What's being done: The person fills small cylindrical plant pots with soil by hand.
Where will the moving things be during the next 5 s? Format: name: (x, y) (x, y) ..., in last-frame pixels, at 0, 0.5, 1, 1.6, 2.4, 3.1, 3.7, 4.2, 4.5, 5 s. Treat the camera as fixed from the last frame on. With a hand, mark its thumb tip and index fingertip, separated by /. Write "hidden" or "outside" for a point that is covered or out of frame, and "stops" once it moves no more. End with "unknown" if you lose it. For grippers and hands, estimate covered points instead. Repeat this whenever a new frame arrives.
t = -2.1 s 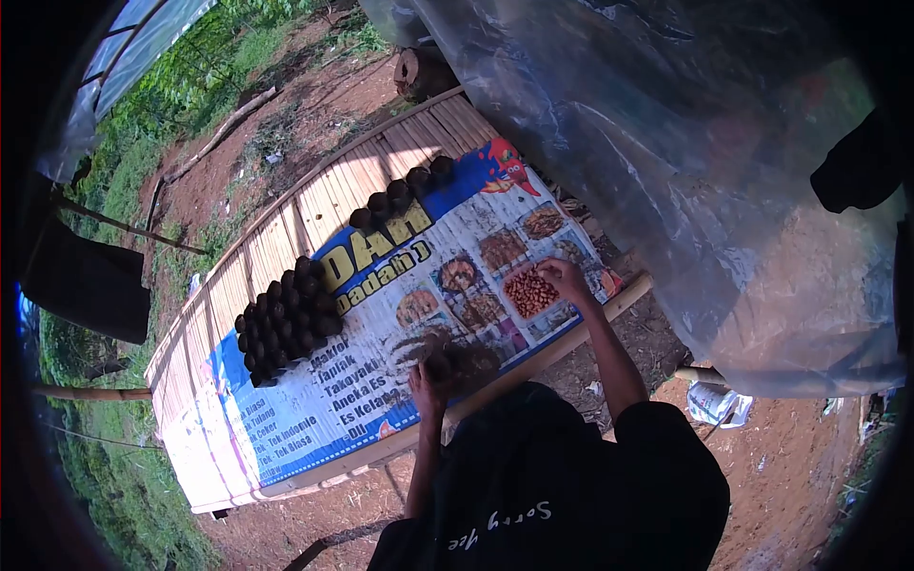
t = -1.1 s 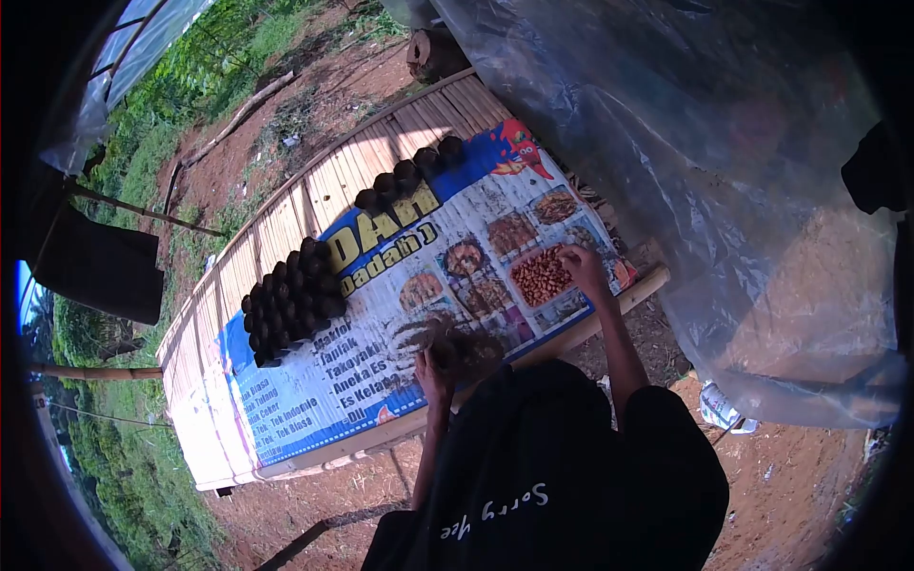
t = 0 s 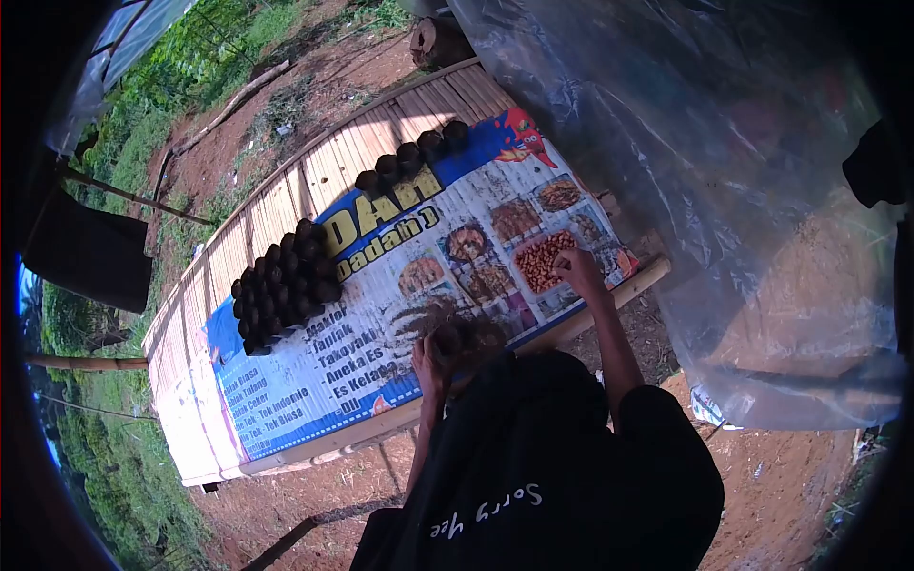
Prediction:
left hand: (463, 353)/(436, 331) (460, 348)/(437, 329) (459, 351)/(436, 330) (459, 352)/(437, 329) (458, 352)/(436, 330) (460, 353)/(437, 330) (451, 348)/(428, 332) (437, 346)/(429, 341) stops
right hand: (554, 271)/(559, 266) (498, 293)/(500, 286) (446, 334)/(449, 331) (447, 337)/(448, 334) (447, 339)/(451, 318) (447, 341)/(450, 321) (445, 330)/(455, 314) (452, 336)/(450, 327) stops

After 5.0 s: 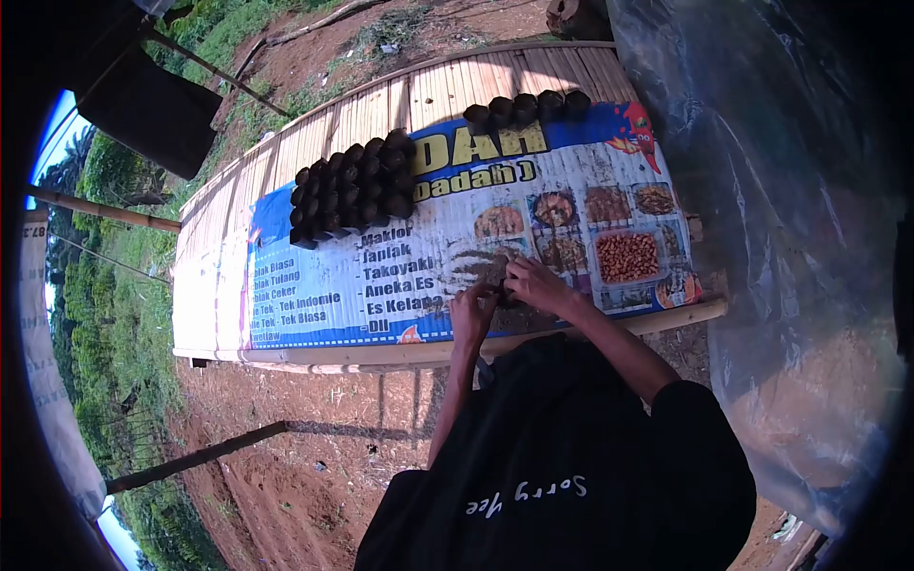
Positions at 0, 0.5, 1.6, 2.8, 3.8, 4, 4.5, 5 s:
right hand: (514, 296)/(512, 289) (507, 298)/(507, 289) (517, 287)/(522, 282) (534, 292)/(537, 292) (520, 294)/(512, 293) (517, 297)/(510, 295) (514, 305)/(510, 293) (526, 291)/(512, 287)

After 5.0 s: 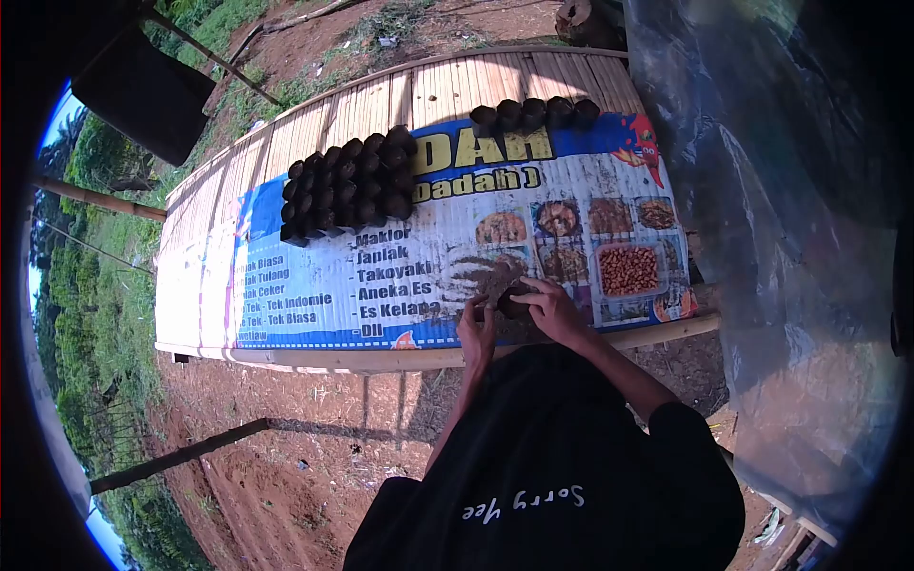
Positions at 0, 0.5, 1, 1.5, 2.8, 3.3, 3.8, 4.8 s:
left hand: (492, 307)/(485, 296) (486, 305)/(486, 301) (489, 302)/(494, 304) (499, 291)/(493, 288) (507, 313)/(502, 314) (503, 311)/(499, 313) (500, 307)/(496, 307) (508, 311)/(500, 302)
right hand: (530, 302)/(516, 298) (534, 307)/(524, 287) (535, 309)/(521, 287) (536, 292)/(533, 293) (533, 307)/(539, 314) (547, 316)/(531, 313) (538, 325)/(526, 308) (548, 313)/(530, 303)

